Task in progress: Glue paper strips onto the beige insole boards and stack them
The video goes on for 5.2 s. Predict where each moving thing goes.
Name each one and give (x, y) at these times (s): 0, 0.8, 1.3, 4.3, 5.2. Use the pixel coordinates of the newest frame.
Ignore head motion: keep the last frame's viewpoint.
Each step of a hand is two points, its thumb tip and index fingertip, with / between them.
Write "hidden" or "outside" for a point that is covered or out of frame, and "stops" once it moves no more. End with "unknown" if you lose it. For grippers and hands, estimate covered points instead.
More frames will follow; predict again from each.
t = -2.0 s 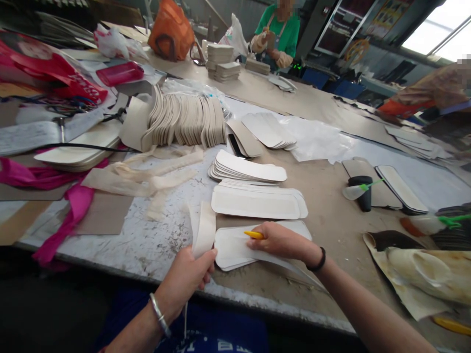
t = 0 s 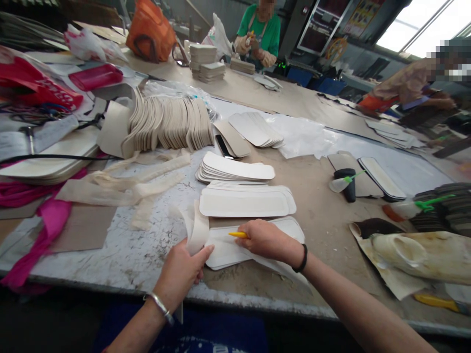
yellow-handled glue brush: (240, 234) (291, 231) (291, 231) (464, 257) (352, 261)
paper strip: (254, 255) (240, 247) (238, 247) (250, 200) (250, 200)
left hand: (216, 244)/(206, 252) (207, 252)/(196, 264) (214, 250)/(198, 272) unknown
right hand: (238, 240)/(243, 246) (288, 236)/(291, 239) (290, 235)/(293, 237) (446, 247)/(438, 250) unknown

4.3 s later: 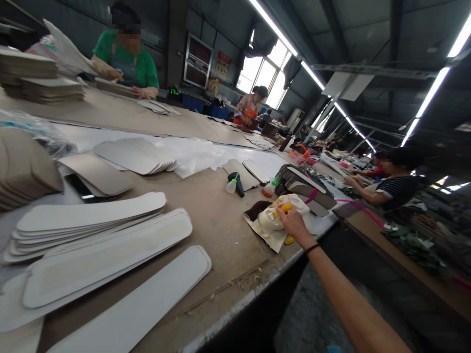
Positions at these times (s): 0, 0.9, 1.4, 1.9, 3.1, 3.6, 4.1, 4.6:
yellow-handled glue brush: (283, 209) (223, 255) (129, 326) (180, 275) hidden (126, 315) (110, 311) (117, 307)
paper strip: hidden hidden hidden hidden outside outside (151, 331) (146, 323)

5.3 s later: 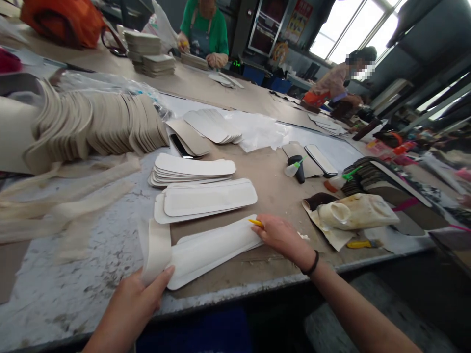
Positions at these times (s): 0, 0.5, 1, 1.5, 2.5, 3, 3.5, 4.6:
yellow-handled glue brush: (257, 223) (253, 222) (263, 220) (276, 220) (275, 233) (274, 188) (262, 237) (283, 240)
bundle of paper strips: (155, 255) (157, 254) (161, 253) (140, 256) (118, 239) (107, 230) (161, 244) (158, 255)
paper strip: (213, 249) (212, 252) (218, 249) (218, 247) (200, 256) (206, 200) stops
beige insole board: (214, 252) (214, 252) (214, 252) (218, 249) (200, 257) (206, 201) stops
left hand: (175, 264)/(160, 294) (178, 267)/(164, 295) (181, 264)/(170, 290) (170, 264)/(155, 292) unknown
right hand: (255, 226)/(258, 228) (252, 226)/(256, 228) (265, 222)/(266, 222) (261, 224)/(269, 228) (254, 230)/(263, 237) (259, 183)/(265, 196) (265, 217)/(252, 236) (272, 234)/(273, 236)

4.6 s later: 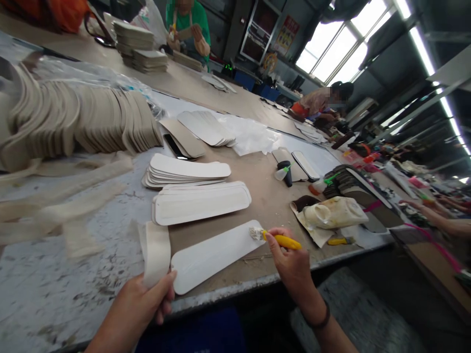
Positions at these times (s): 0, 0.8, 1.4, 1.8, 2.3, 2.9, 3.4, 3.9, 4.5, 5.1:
yellow-handled glue brush: (277, 238) (237, 272) (238, 261) (242, 259) (280, 237) (192, 262) (246, 243) (212, 241) (204, 245) (260, 229)
bundle of paper strips: (155, 257) (155, 256) (156, 253) (154, 255) (149, 256) (130, 294) (136, 283) (155, 258) (158, 253) (166, 252)
paper strip: hidden hidden hidden hidden hidden (166, 251) (237, 271) (239, 263) (236, 261) (214, 250)
left hand: (181, 270)/(170, 299) (181, 270)/(170, 298) (182, 266)/(173, 296) (180, 268)/(174, 296) (174, 266)/(165, 294) (168, 288)/(172, 281) (167, 270)/(163, 292) (178, 266)/(168, 293) (182, 258)/(170, 285) (185, 260)/(171, 287)
right hand: (267, 233)/(267, 235) (228, 272)/(223, 269) (232, 256)/(227, 257) (235, 251)/(232, 252) (274, 231)/(271, 233) (155, 267)/(171, 271) (222, 257)/(230, 260) (211, 254)/(219, 257) (209, 253)/(211, 251) (255, 235)/(257, 239)

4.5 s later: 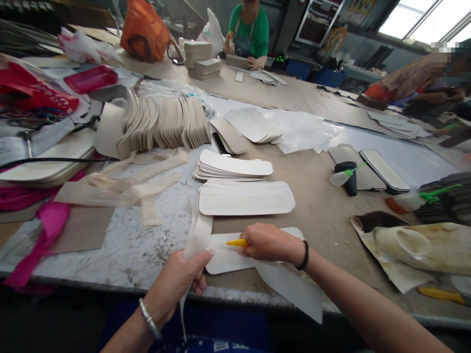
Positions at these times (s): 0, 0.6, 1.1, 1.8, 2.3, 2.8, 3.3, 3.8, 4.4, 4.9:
yellow-handled glue brush: (238, 242) (304, 242) (295, 237) (297, 233) (320, 236) (298, 189) (295, 187) (293, 222) (292, 221) (328, 238)
bundle of paper strips: (198, 239) (199, 239) (199, 241) (198, 243) (189, 240) (191, 178) (203, 188) (196, 216) (166, 179) (166, 179)
paper strip: (271, 270) (248, 250) (246, 252) (248, 254) (252, 257) (245, 196) (245, 202) hidden hidden hidden
beige insole board: (252, 250) (252, 250) (252, 250) (252, 250) (253, 259) (245, 198) (245, 203) hidden hidden hidden
stack of beige insole boards: (245, 198) (245, 198) (245, 198) (245, 198) (245, 198) (245, 198) (245, 206) (238, 218) (237, 219) (251, 219)
left hand: (217, 250)/(205, 272) (220, 253)/(206, 273) (220, 256)/(209, 276) (219, 256)/(208, 275) (212, 252)/(191, 286) (215, 189)/(201, 196) (217, 201)/(211, 198) (200, 228)/(195, 213) (178, 203)/(161, 184) (240, 220)/(256, 202)
right hand: (242, 252)/(245, 250) (296, 248)/(298, 252) (292, 240)/(295, 243) (296, 240)/(301, 239) (302, 237)/(307, 243) (282, 196)/(291, 187) (281, 206)/(286, 191) (285, 236)/(290, 222) (287, 233)/(290, 223) (309, 238)/(313, 218)

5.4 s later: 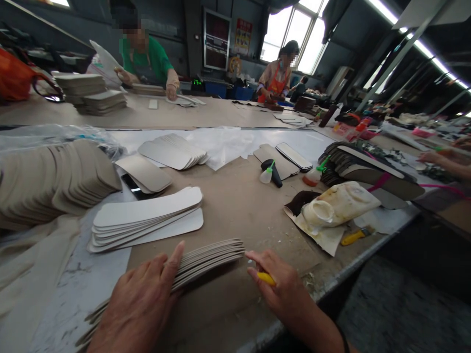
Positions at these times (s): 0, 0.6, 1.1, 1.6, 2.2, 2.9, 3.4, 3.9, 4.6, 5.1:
yellow-handled glue brush: (265, 277) (260, 271) (259, 275) (256, 268) (259, 260) (256, 255) (255, 255) (254, 259) stops
stack of beige insole boards: (177, 275) (177, 273) (176, 271) (175, 269) stops
left hand: (165, 285)/(181, 247) (162, 284)/(181, 249) (161, 282)/(180, 248) (156, 279)/(179, 249) (157, 280)/(179, 249) (153, 281)/(180, 250) (154, 278)/(179, 249) (153, 280)/(180, 250) (154, 281)/(181, 252) (155, 277)/(181, 250)
right hand: (254, 270)/(244, 256) (253, 263)/(243, 250) (251, 267)/(243, 255) (246, 270)/(246, 266) (250, 256)/(240, 242) (246, 253)/(240, 246) (246, 253)/(239, 247) (247, 256)/(238, 249) (250, 258)/(239, 247) (251, 260)/(239, 247)

